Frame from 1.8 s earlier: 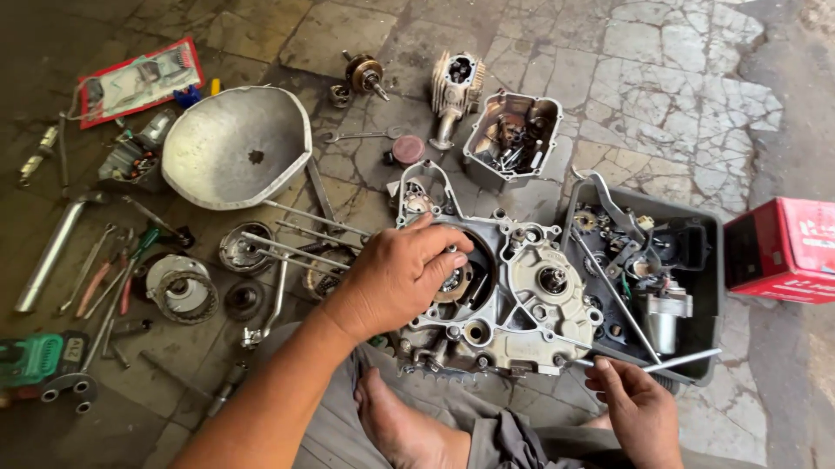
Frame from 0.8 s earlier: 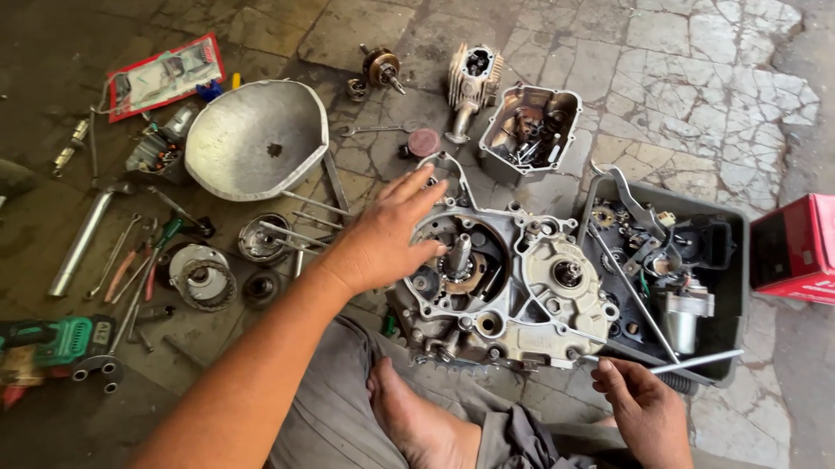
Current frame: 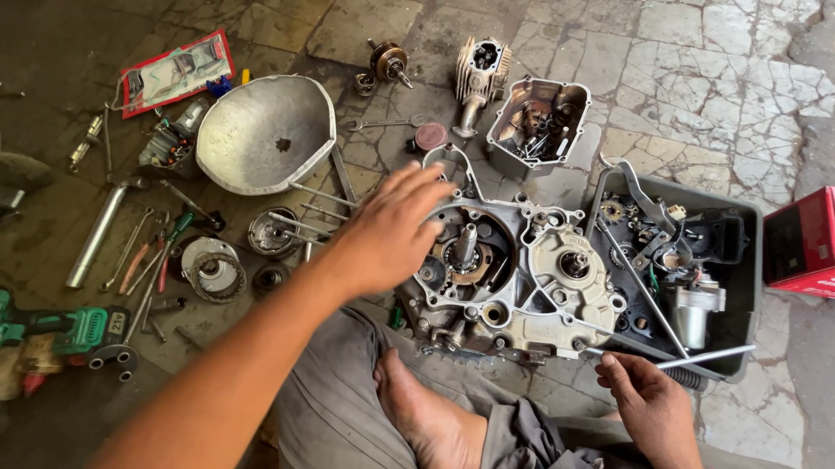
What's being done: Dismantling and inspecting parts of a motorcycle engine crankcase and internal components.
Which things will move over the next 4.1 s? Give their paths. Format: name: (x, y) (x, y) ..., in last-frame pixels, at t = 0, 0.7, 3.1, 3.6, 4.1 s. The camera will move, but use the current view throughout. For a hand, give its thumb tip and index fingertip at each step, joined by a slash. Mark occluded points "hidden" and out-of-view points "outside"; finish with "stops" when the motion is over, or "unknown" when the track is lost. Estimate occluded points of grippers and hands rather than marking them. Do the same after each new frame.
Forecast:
left hand: (435, 238)/(441, 194) (439, 271)/(441, 259) (501, 452)/(499, 430) unknown
right hand: (607, 360)/(606, 360) (606, 364)/(604, 364) (593, 359)/(591, 357) (597, 363)/(595, 361) outside

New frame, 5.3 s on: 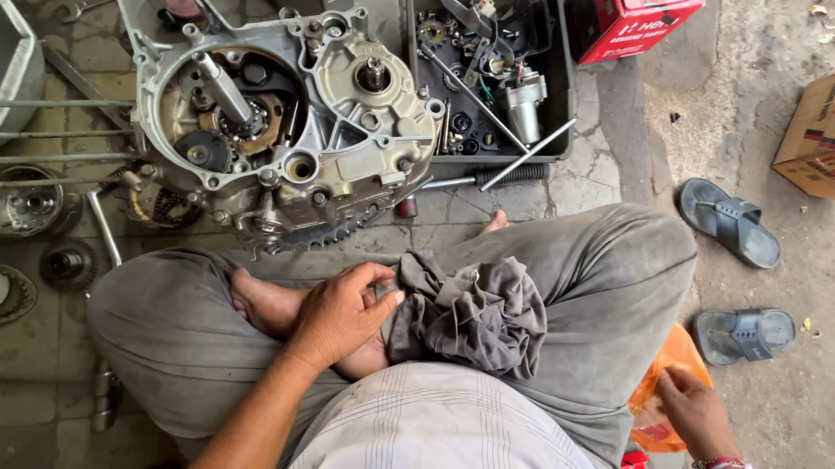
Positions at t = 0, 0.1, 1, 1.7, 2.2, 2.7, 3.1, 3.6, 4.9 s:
gold foil packet: hidden hidden hidden (661, 352) (455, 273) (421, 308) (400, 294) (403, 298) (396, 295)
orange plastic bag: (665, 388) (662, 389) (666, 394) (622, 400) stops
left hand: (397, 299)/(385, 276) (396, 299)/(384, 276) (395, 300)/(383, 277) (408, 311)/(404, 283) (419, 271)/(417, 258) (411, 275)/(406, 274) (411, 285)/(413, 265) (414, 282)/(414, 283) (406, 278)/(414, 264)
right hand: (658, 376)/(650, 382) (656, 375)/(655, 376) (678, 409)/(669, 398) (685, 355)/(688, 327) (461, 264)/(454, 233) (440, 281)/(430, 259) (428, 280)/(433, 259) (415, 289)/(426, 273) (406, 277)/(409, 255)

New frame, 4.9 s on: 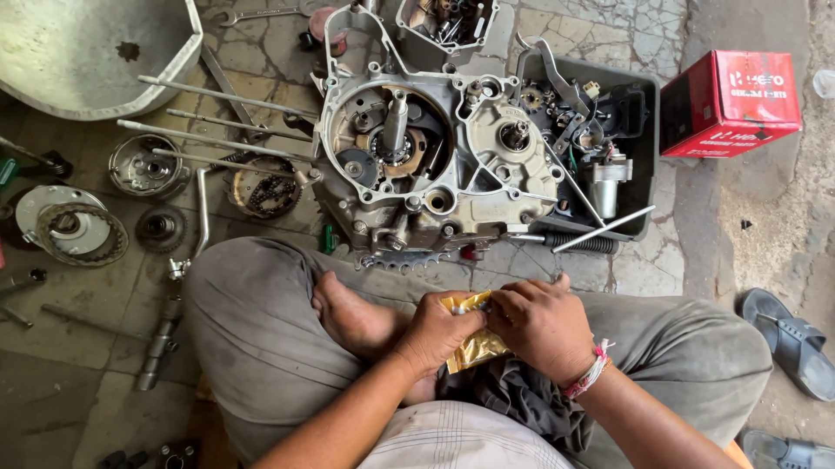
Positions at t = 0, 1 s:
right hand: (490, 317)/(497, 297) (526, 290)/(519, 281)

